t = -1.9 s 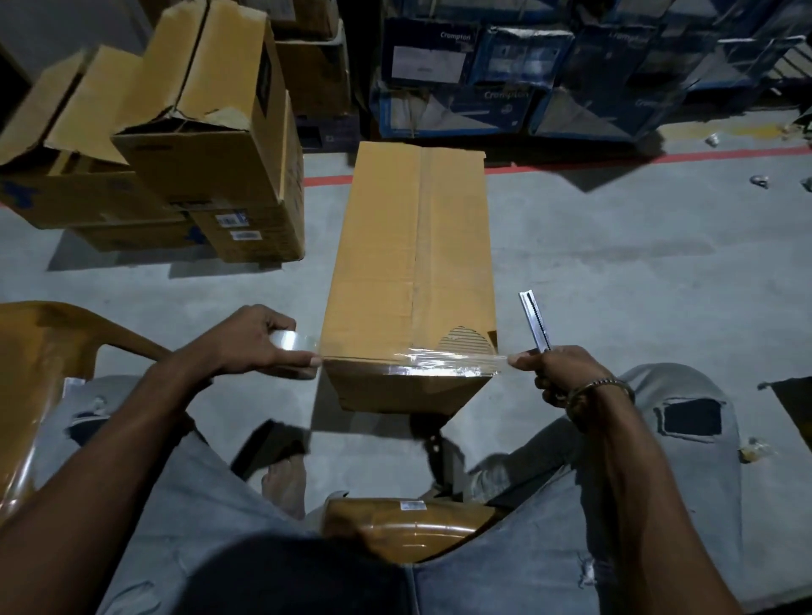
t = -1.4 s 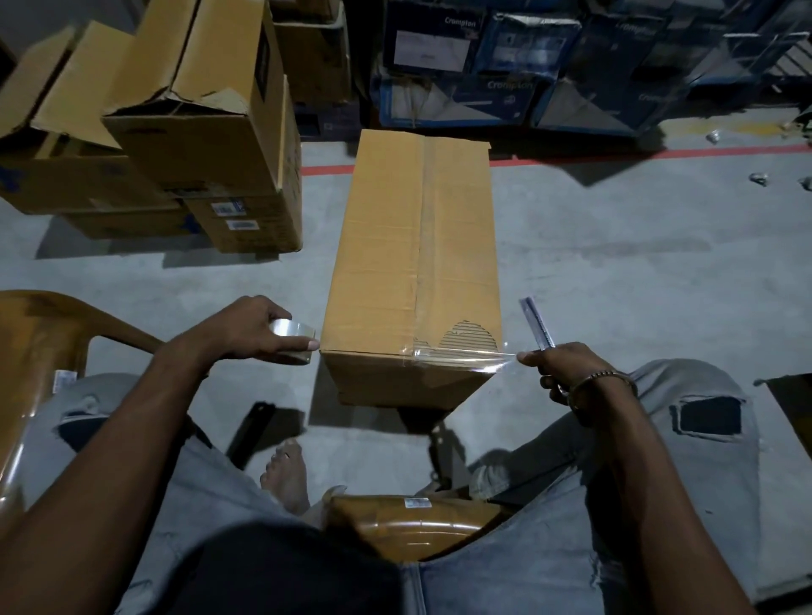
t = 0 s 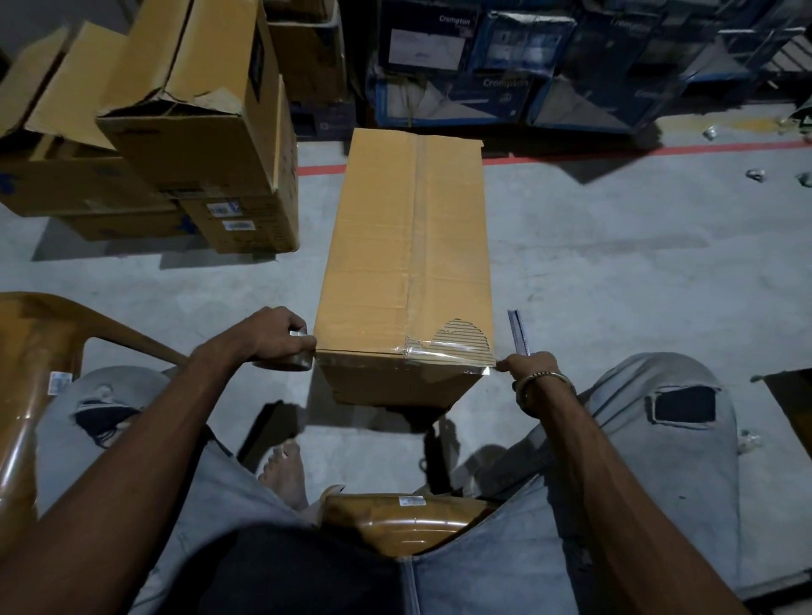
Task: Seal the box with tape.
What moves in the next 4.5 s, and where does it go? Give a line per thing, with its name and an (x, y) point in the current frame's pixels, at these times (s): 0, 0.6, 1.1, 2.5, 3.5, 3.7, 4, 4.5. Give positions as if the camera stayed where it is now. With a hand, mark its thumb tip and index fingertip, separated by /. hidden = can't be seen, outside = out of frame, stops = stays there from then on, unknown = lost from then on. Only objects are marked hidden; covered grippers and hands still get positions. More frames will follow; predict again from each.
plain brown cardboard box: (409, 261) (409, 261) (409, 261) (429, 256) (413, 253) stops
roll of clear tape: (289, 351) (291, 356) (290, 355) (306, 366) (292, 373) (283, 363) stops
utility knife: (519, 340) (356, 304) (386, 323) (535, 318) (400, 332) (406, 326) (386, 349) (348, 377)
left hand: (314, 338)/(302, 351) (316, 341)/(310, 352) (315, 342)/(311, 351) (338, 353)/(311, 363) (325, 363)/(301, 366) (319, 360)/(293, 359) (307, 360)/(313, 340) (324, 347)/(320, 348)
right hand: (495, 370)/(508, 373) (338, 344)/(361, 328) (388, 362)/(409, 327) (503, 331)/(523, 349) (366, 349)/(411, 335) (372, 350)/(411, 335) (370, 378)/(365, 371) (336, 400)/(339, 415)

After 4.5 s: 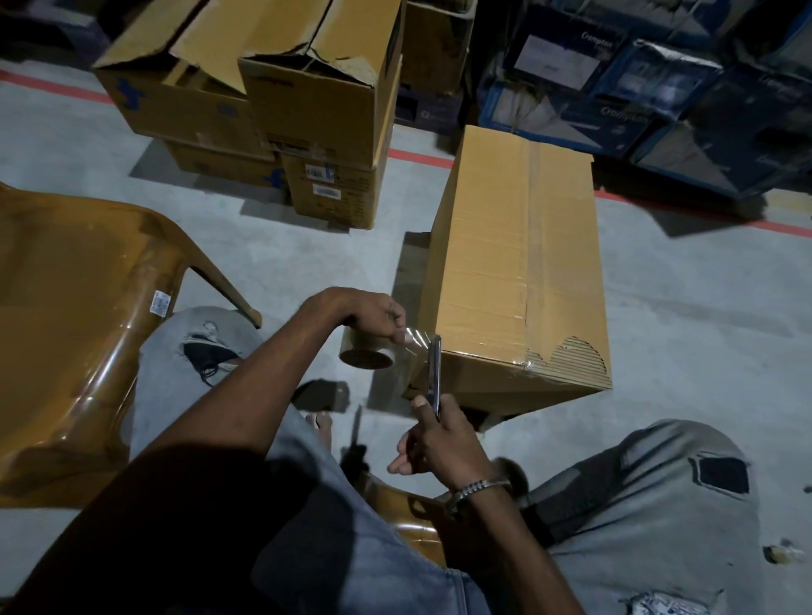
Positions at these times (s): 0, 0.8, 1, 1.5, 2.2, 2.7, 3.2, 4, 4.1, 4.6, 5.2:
plain brown cardboard box: (518, 268) (518, 268) (518, 268) (518, 268) (518, 268) (518, 268) (518, 268) (518, 268) (518, 268) (505, 275) (467, 321)
roll of clear tape: (368, 347) (366, 351) (371, 350) (363, 342) (358, 343) (343, 332) (347, 334) (347, 327) (361, 321) (416, 288) (380, 339)
utility knife: (435, 377) (421, 381) (420, 375) (413, 375) (405, 364) (433, 345) (432, 317) (457, 325) (497, 310) (608, 307) (571, 354)
left hand: (408, 338)/(401, 337) (403, 339)/(402, 339) (405, 338)/(404, 340) (400, 336)/(396, 338) (394, 337)/(391, 336) (368, 322)/(370, 326) (373, 322)/(374, 325) (371, 318)/(374, 316) (387, 305)/(389, 304) (421, 270)/(421, 262) (386, 324)/(389, 316)
right hand: (420, 396)/(417, 411) (415, 387)/(427, 403) (413, 380)/(426, 398) (407, 389)/(424, 402) (398, 386)/(409, 388) (433, 359)/(442, 364) (415, 330)/(455, 328) (429, 357)/(467, 328) (476, 337)/(505, 329) (580, 308)/(590, 333) (548, 364)/(575, 387)

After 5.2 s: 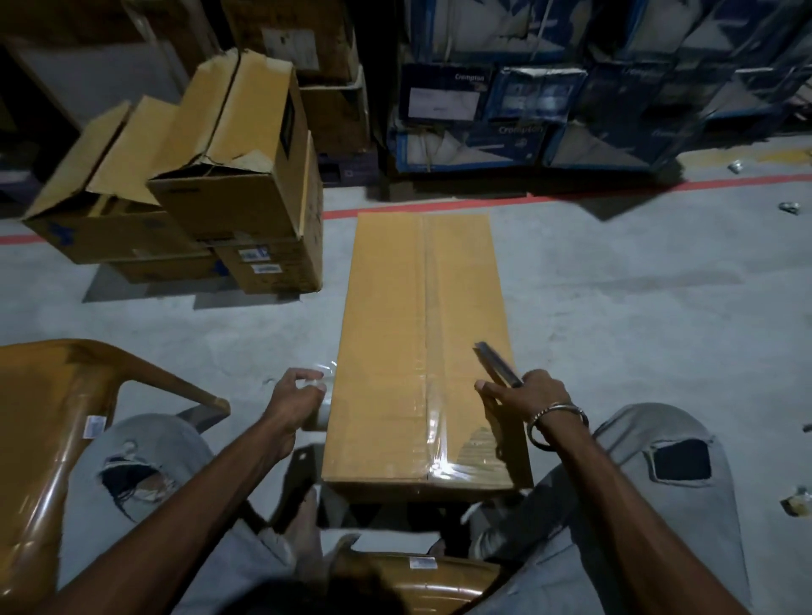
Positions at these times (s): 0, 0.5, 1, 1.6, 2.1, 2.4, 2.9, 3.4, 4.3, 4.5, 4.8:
roll of clear tape: (317, 402) (319, 377) (414, 339) (415, 343) (411, 306) (381, 237) (328, 209) (335, 219) (332, 225) stops
utility knife: (500, 366) (496, 321) (453, 272) (458, 279) (506, 256) (516, 209) (543, 185) (525, 194) (478, 181) (390, 194) (346, 213)
left hand: (319, 386)/(321, 377) (330, 357)/(334, 347) (422, 319)/(425, 312) (422, 328)/(411, 297) (420, 294)/(411, 295) (401, 247)/(381, 245) (349, 209)/(335, 205) (356, 214)/(341, 213) (352, 214)/(344, 216) (353, 213)/(342, 217) (346, 217)/(338, 220)
right hand: (478, 382)/(515, 396) (467, 343)/(487, 345) (426, 312)/(428, 297) (433, 319)/(437, 300) (466, 289)/(465, 272) (475, 240)/(477, 227) (501, 204)/(514, 198) (494, 214)/(510, 208) (453, 198)/(462, 196) (385, 209)/(385, 203) (360, 215)/(357, 216)

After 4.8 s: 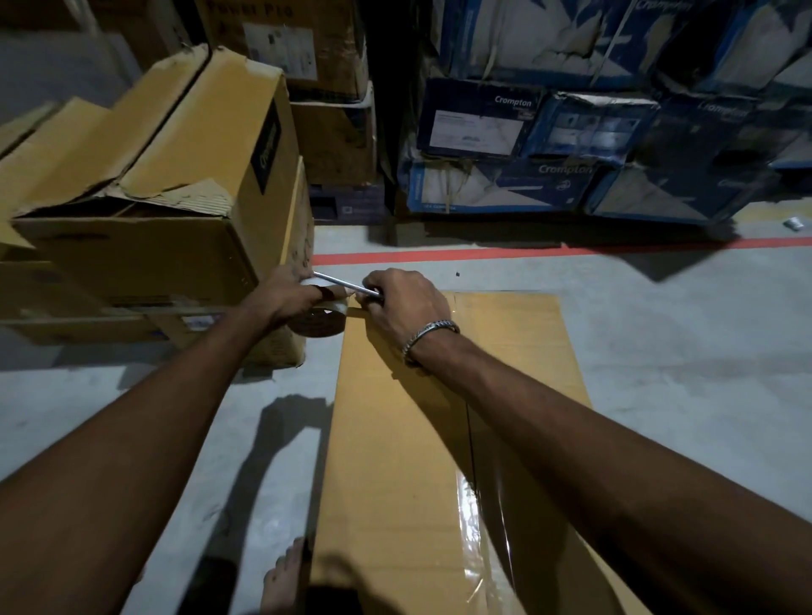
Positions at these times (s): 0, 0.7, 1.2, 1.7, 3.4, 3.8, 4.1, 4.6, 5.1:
roll of clear tape: (317, 308) (323, 307) (307, 320) (299, 320) hidden (298, 308) (292, 313) (288, 317) (262, 325)
utility knife: (348, 285) (532, 291) (531, 293) (521, 260) hidden (351, 306) (344, 337) (347, 293) (375, 266)
left hand: (346, 290)/(333, 292) (350, 280)/(337, 295) (343, 298)/(318, 313) (336, 297)/(329, 288) unknown
right hand: (369, 291)/(365, 290) (542, 302)/(537, 298) (545, 309)/(547, 301) (485, 274)/(480, 292) unknown

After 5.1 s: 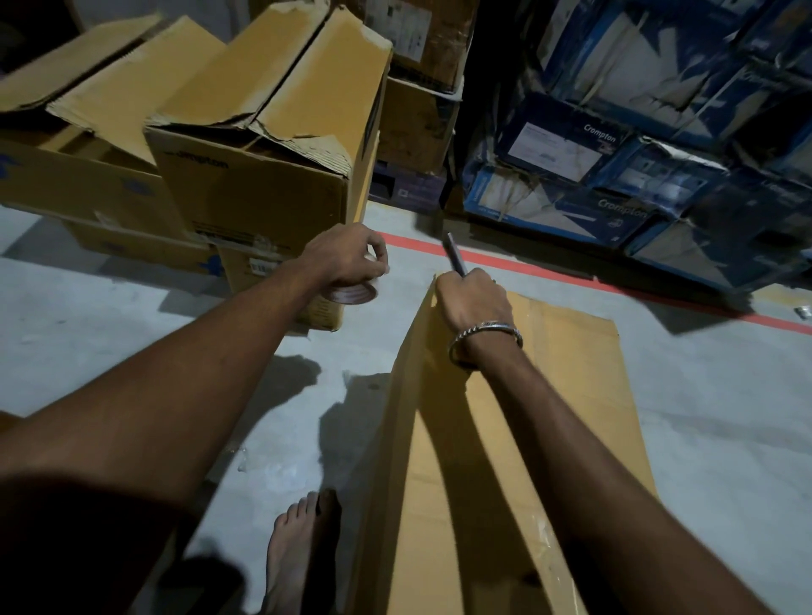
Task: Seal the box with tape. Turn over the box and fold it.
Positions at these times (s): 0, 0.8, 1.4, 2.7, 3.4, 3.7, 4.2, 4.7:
plain brown cardboard box: (514, 444) (514, 444) (514, 444) (514, 444) (514, 444) (476, 514) (492, 489) (562, 300)
roll of clear tape: (350, 287) (341, 274) (324, 371) hidden hidden hidden hidden hidden
utility knife: (454, 257) (475, 249) (473, 383) outside outside stops
left hand: (389, 265)/(384, 265) (404, 278)/(375, 246) (374, 351)/(353, 348) outside (544, 544)/(502, 472) (510, 510)/(440, 422) (579, 429)/(477, 396) (770, 460)/(579, 358)
right hand: (449, 269)/(460, 281) (427, 280)/(476, 282) (482, 453)/(498, 440) outside (599, 540)/(590, 496) (648, 519)/(658, 490) (670, 462)/(671, 451) (713, 496)/(743, 454)

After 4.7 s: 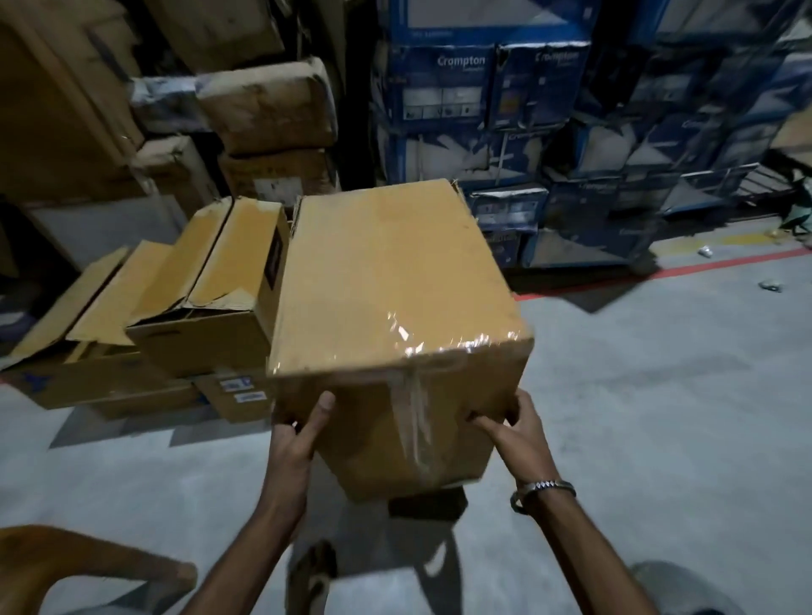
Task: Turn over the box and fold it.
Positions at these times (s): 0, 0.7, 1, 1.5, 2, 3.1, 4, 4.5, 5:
plain brown cardboard box: (396, 336) (410, 391) (410, 396) (409, 402) (411, 318) (407, 443) (408, 425) (405, 425) (429, 429)
left hand: (331, 387)/(318, 373) (335, 397)/(319, 379) (339, 406)/(320, 387) (365, 399)/(346, 392) (357, 431)/(330, 388) (406, 582)/(411, 537) (360, 477)/(298, 425) (359, 480)/(301, 429) (383, 470)/(371, 433)
right hand: (464, 420)/(491, 390) (450, 373)/(518, 358) (413, 396)/(513, 362) (457, 372)/(494, 390) (462, 409)/(508, 381) (464, 492)/(469, 447) (452, 425)/(458, 385) (423, 316)/(444, 277) (440, 371)/(439, 354)

